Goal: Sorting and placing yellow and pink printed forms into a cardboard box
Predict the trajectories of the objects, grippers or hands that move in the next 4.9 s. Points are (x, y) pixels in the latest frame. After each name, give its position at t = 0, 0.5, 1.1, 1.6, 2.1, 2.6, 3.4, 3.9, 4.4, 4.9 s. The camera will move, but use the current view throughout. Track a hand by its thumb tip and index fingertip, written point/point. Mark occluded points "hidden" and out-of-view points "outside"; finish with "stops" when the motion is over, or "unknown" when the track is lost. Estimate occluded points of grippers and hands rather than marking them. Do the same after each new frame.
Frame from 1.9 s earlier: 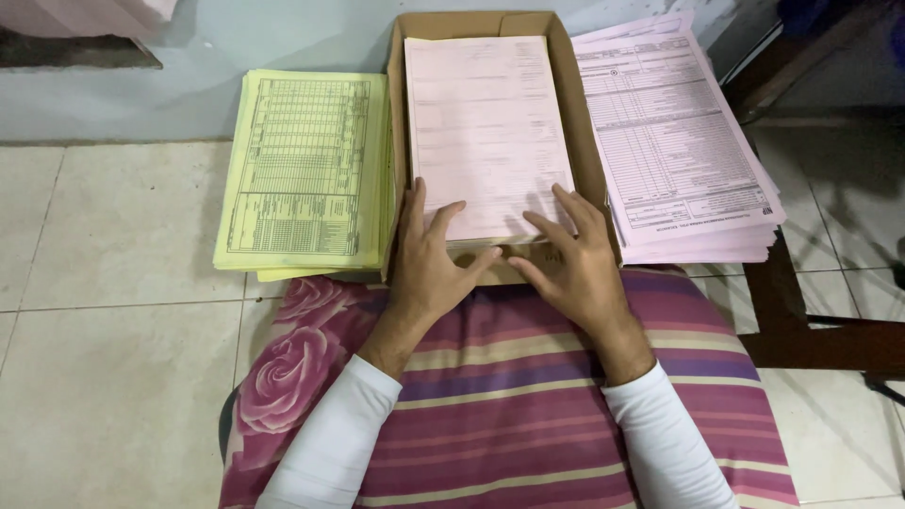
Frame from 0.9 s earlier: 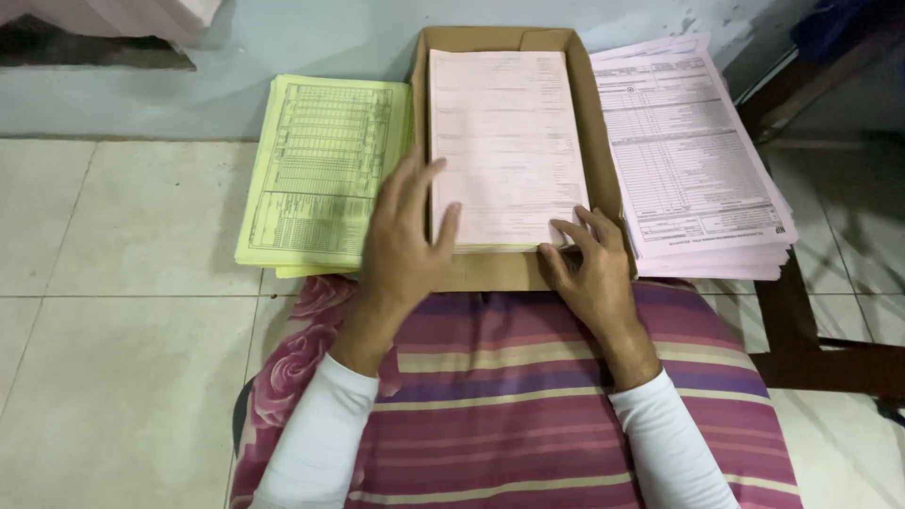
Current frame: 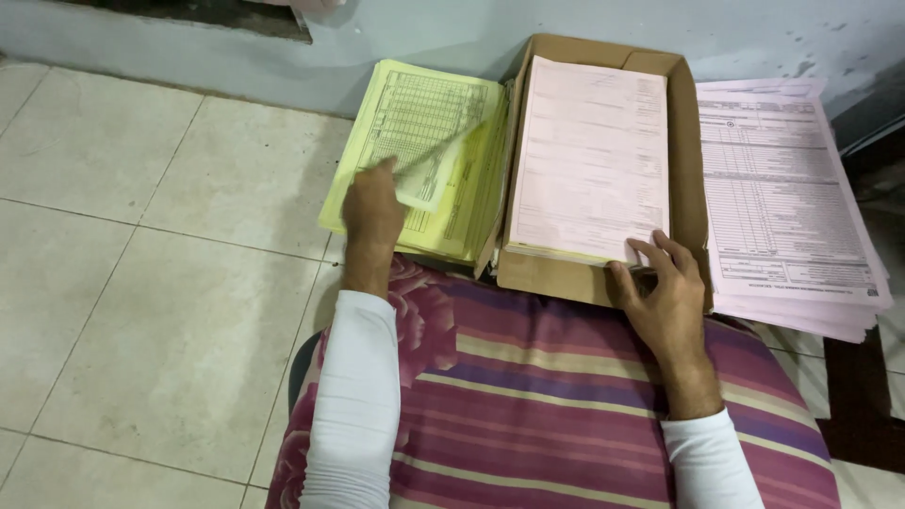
yellow form with dense grid table: (417, 139) (548, 155) (614, 158) (603, 160) (605, 156) (603, 155) (603, 162) (600, 180) (595, 171) (602, 164)
left hand: (392, 191)/(398, 162) (592, 239)/(607, 226) (564, 253)/(574, 230) (582, 263)/(560, 212) (578, 251)/(560, 206) (576, 260)/(558, 206) (610, 328)/(610, 259) (608, 346)/(610, 280) (603, 338)/(606, 274) (613, 320)/(611, 245)
right hand: (617, 265)/(634, 240) (633, 262)/(696, 212) (662, 267)/(675, 229) (647, 263)/(645, 249) (632, 263)/(639, 243) (640, 263)/(634, 242) (554, 174)/(560, 156) (555, 107)/(571, 103) (563, 129)/(579, 134) (613, 285)/(621, 252)

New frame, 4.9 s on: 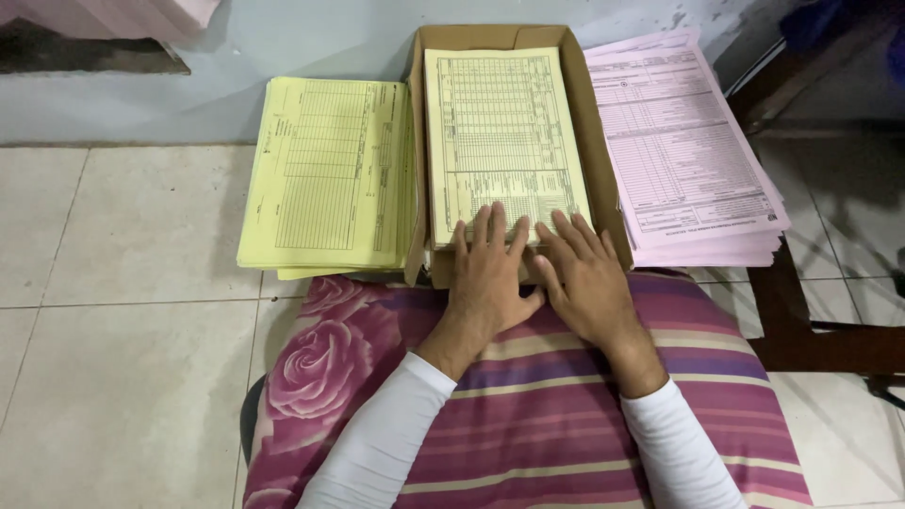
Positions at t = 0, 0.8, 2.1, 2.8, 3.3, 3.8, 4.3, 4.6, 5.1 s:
pink checklist form: (679, 143) (705, 144) (526, 138) (520, 148) (515, 147) (521, 143) (529, 142) (512, 153) (512, 153)
left hand: (545, 293)/(528, 222) (536, 294)/(520, 224) (478, 237)/(490, 224) (492, 255)/(485, 206) (486, 250)/(472, 213) (501, 249)/(483, 205) (507, 243)/(493, 201) (489, 224)/(484, 190) (407, 269)/(341, 208)
right hand: (536, 260)/(538, 227) (653, 242)/(664, 210) (537, 251)/(541, 238) (550, 256)/(562, 221) (555, 246)/(564, 219) (547, 256)/(556, 217) (545, 268)/(553, 224) (549, 263)/(556, 226) (538, 263)/(543, 199)

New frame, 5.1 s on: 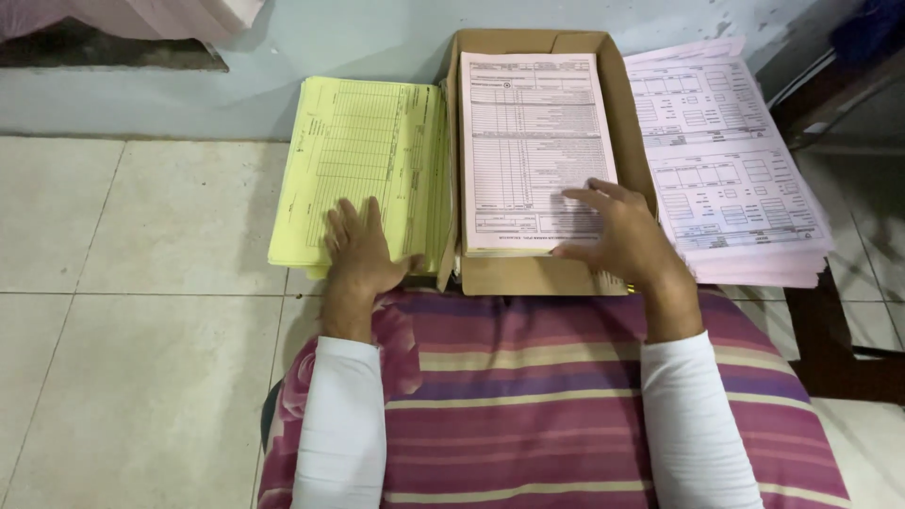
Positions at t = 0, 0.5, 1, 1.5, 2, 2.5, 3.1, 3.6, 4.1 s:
yellow form with ruled lines: (358, 171) (348, 168) (363, 162) (468, 159) (545, 156) (537, 151) stops
left hand: (428, 260)/(369, 198) (364, 266)/(362, 216) (375, 242)/(367, 262) (497, 228)/(513, 204) (501, 246)/(516, 230) (519, 253)/(505, 216) (521, 254)/(500, 219) (510, 250)/(505, 218) (511, 248)/(506, 215)
right hand: (558, 259)/(565, 196) (547, 259)/(556, 211) (545, 253)/(553, 207) (567, 214)/(592, 159) (624, 219)/(614, 193) (585, 249)/(576, 225) (566, 257)/(580, 205) (561, 260)/(572, 205) (557, 257)/(569, 204)

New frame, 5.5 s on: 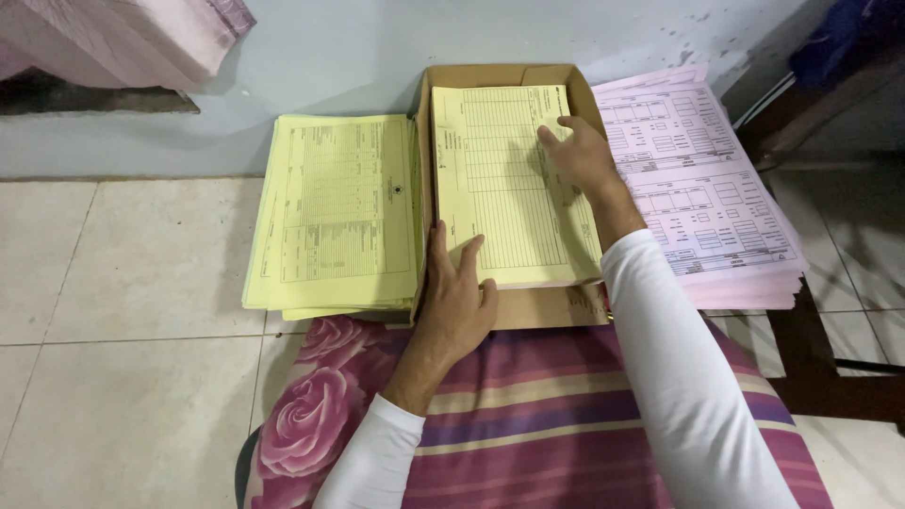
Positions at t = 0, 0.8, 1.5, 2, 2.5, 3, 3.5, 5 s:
yellow form with ruled lines: (509, 182) (506, 178) (504, 176) (510, 158) (497, 166) stops
left hand: (489, 285)/(480, 240) (511, 295)/(500, 256) (529, 323)/(506, 265) (524, 291)/(503, 252) (517, 222)/(505, 197) (504, 268)/(495, 234) (505, 300)/(498, 246) (507, 300)/(504, 248)
right hand: (536, 125)/(561, 124) (483, 206)/(486, 182) (484, 135)/(490, 112) (520, 263)/(522, 238) (513, 299)/(516, 255) (506, 290)/(507, 257) (588, 247)/(580, 226) (653, 273)/(643, 257)

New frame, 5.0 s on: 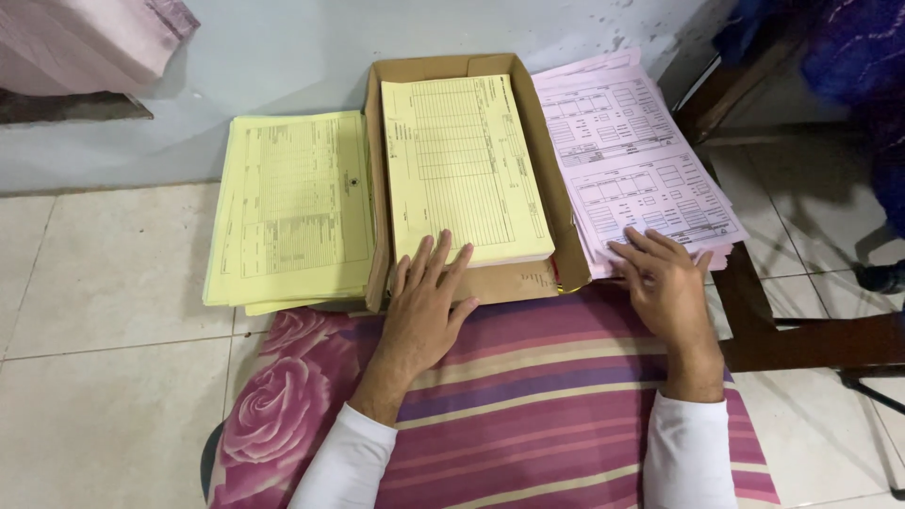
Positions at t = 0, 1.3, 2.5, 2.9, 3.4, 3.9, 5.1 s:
pink form with two boxed sections: (633, 158) (500, 200) (454, 183) (448, 171) (448, 169) (438, 157) (438, 157)
yellow form with black emblem: (293, 206) (293, 206) (293, 206) (293, 206) (293, 206) (288, 204) (419, 201)
left hand: (478, 299)/(472, 248) (481, 267)/(474, 209) (463, 291)/(438, 241) (447, 282)/(428, 246) (446, 269)/(429, 236) (372, 276)/(298, 240) (466, 271)/(478, 251)
right hand: (618, 263)/(608, 247) (502, 255)/(480, 240) (502, 292)/(504, 210) (497, 279)/(507, 212) (499, 272)/(509, 211) (497, 269)/(501, 219) (490, 255)/(515, 197)

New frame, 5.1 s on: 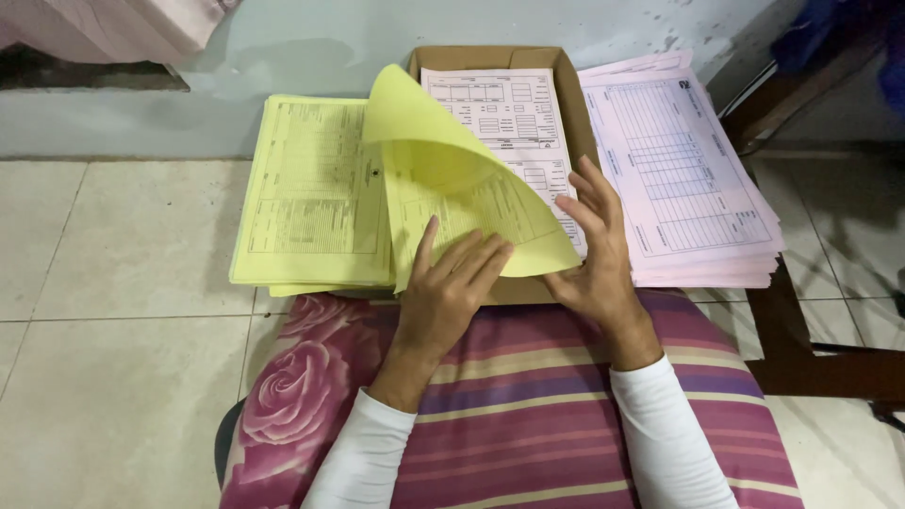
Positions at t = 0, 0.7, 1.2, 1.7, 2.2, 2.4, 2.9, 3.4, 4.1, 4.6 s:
yellow form with black emblem: (455, 191) (491, 166) stops
pink form with blue table: (674, 165) (674, 165) (674, 165) (674, 165) (674, 165) (674, 165) (670, 161) (671, 162) (642, 126) (510, 172)
left hand: (494, 265)/(508, 247) (467, 261)/(467, 219) (485, 262)/(462, 221) (468, 261)/(459, 228) (464, 258)/(458, 226) (464, 258)/(455, 225) (467, 267)/(448, 224) (464, 268)/(445, 224) (466, 269)/(448, 224) (470, 276)/(444, 200)
right hand: (521, 251)/(555, 194) (577, 229)/(573, 201) (562, 244)/(568, 200) (525, 263)/(542, 212) (531, 256)/(539, 212) (569, 223)/(566, 190) (631, 258)/(653, 207) (629, 257)/(649, 212) (680, 198)/(687, 185) (488, 264)/(475, 239)

